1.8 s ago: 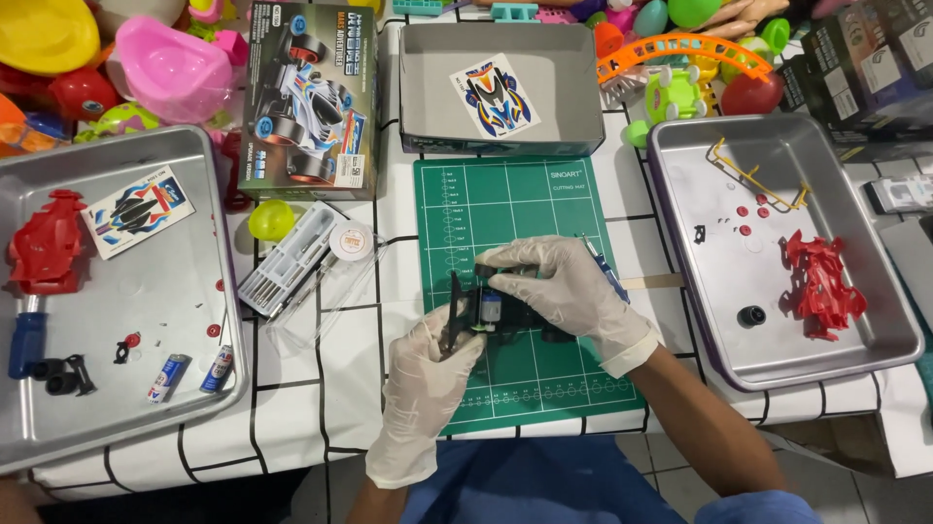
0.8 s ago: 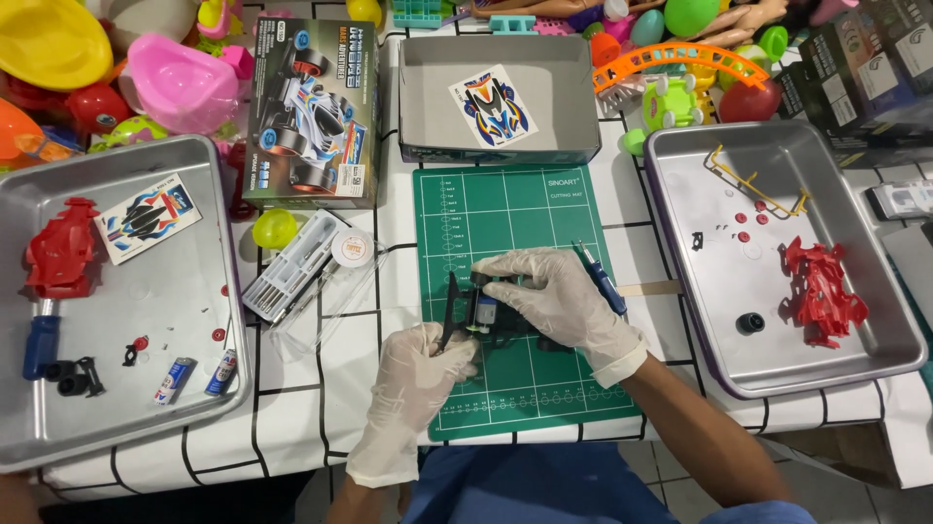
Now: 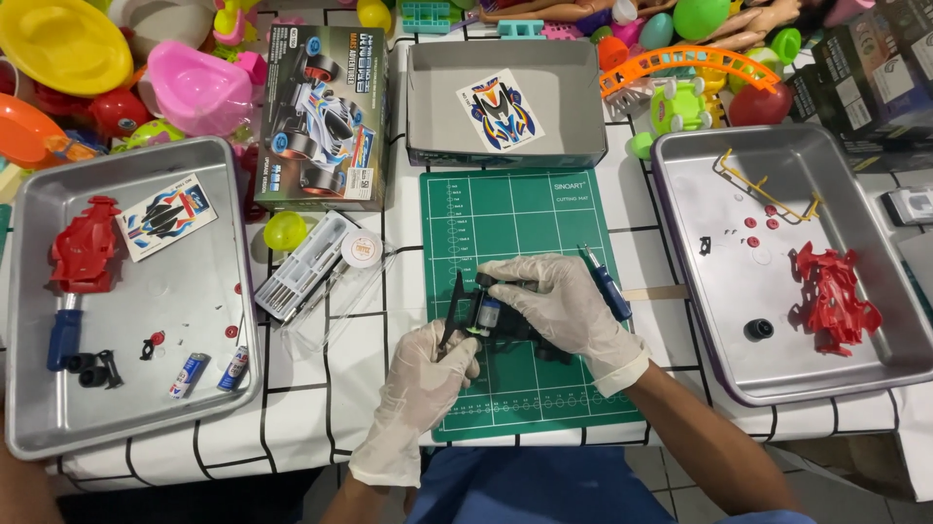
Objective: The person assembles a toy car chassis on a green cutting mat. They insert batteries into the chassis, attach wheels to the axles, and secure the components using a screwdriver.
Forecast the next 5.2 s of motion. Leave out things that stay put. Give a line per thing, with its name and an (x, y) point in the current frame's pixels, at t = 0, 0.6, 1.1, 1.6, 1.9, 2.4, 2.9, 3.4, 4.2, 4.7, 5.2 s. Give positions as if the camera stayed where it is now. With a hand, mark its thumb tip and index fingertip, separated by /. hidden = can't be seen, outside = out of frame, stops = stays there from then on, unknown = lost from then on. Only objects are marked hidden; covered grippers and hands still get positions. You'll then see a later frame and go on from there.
small black wheel: (758, 329) (758, 329) (758, 329) (758, 329) (758, 329) (758, 329) (758, 329) (758, 329) (758, 329) (764, 322) (698, 411)
left hand: (473, 339)/(469, 350) (473, 341)/(467, 353) (474, 342)/(467, 352) (473, 343)/(467, 357) (472, 342)/(468, 356) (469, 342)/(460, 359) (469, 343)/(460, 362) (472, 347)/(473, 361) (459, 333)/(448, 347) (448, 351)/(413, 357) (489, 336)/(487, 285)
right hand: (489, 293)/(481, 271) (493, 293)/(484, 273) (490, 293)/(482, 272) (489, 296)/(482, 275) (488, 298)/(483, 276) (486, 297)/(478, 278) (485, 299)/(476, 278) (491, 292)/(479, 269) (534, 290)/(533, 249) (760, 330)/(754, 302) (691, 431)/(698, 392)

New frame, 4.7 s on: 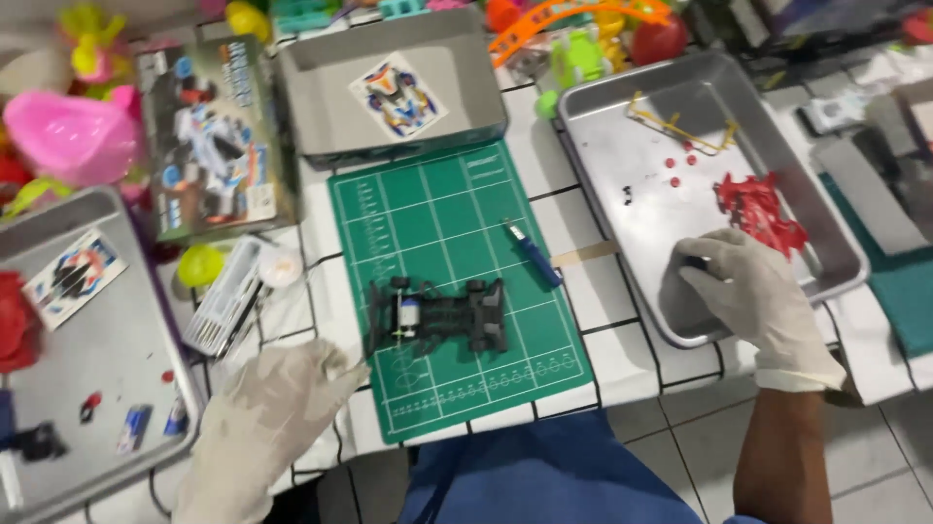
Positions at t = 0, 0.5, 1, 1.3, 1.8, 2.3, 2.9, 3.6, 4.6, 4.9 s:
black toy car chassis: (437, 316) (443, 320) (439, 333) (450, 313) (445, 303) (444, 322) (449, 329) stops
small black wheel: (399, 282) hidden hidden hidden (455, 385) (469, 384) hidden hidden hidden hidden
small black wheel: (694, 263) (628, 370) (521, 360) (515, 341) (498, 303) stops
left hand: (367, 362)/(333, 375) (418, 335)/(409, 283) (427, 363)/(399, 335) (441, 330)/(427, 328) (461, 335)/(470, 326) (473, 344)/(486, 346) (478, 359)/(464, 392) (480, 359)/(431, 403) (479, 358)/(446, 402) (478, 360)/(434, 405)
right hand: (689, 273)/(681, 246) (622, 391)/(621, 353) (517, 376)/(510, 338) (524, 348)/(513, 327) (508, 310)/(501, 292) stops

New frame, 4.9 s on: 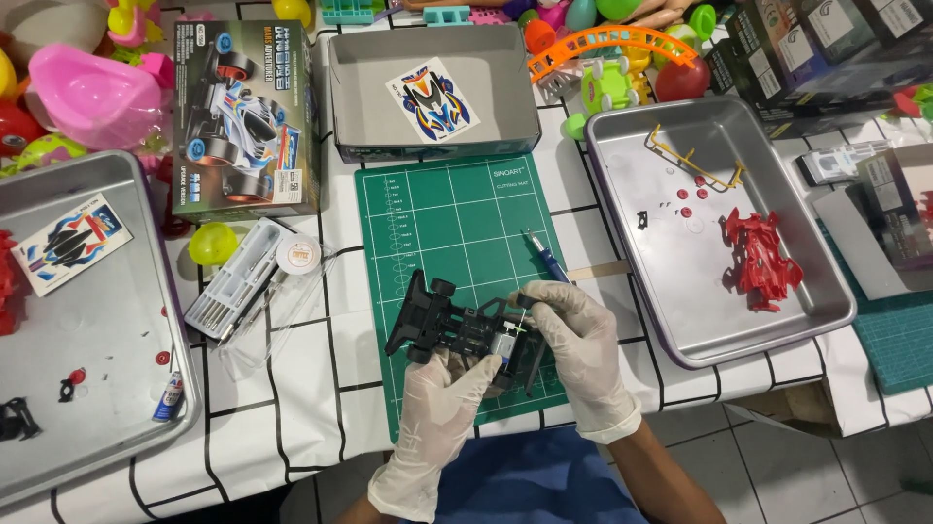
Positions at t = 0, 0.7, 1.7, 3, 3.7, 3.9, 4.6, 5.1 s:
small black wheel: (525, 301) (520, 297) (518, 298) (514, 297) (515, 296) (514, 296) (501, 300) (503, 302)
left hand: (495, 361)/(448, 402) (491, 356)/(451, 402) (482, 349)/(443, 399) (483, 349)/(477, 386) (483, 348)/(481, 375) (483, 351)/(479, 376) (476, 353)/(450, 355) (475, 353)/(439, 398)
right hand: (536, 306)/(527, 292) (496, 387)/(513, 286) (499, 385)/(509, 285) (496, 385)/(511, 283) (489, 380)/(510, 283) (487, 381)/(507, 287) (480, 377)/(495, 286) (480, 374)/(496, 286)

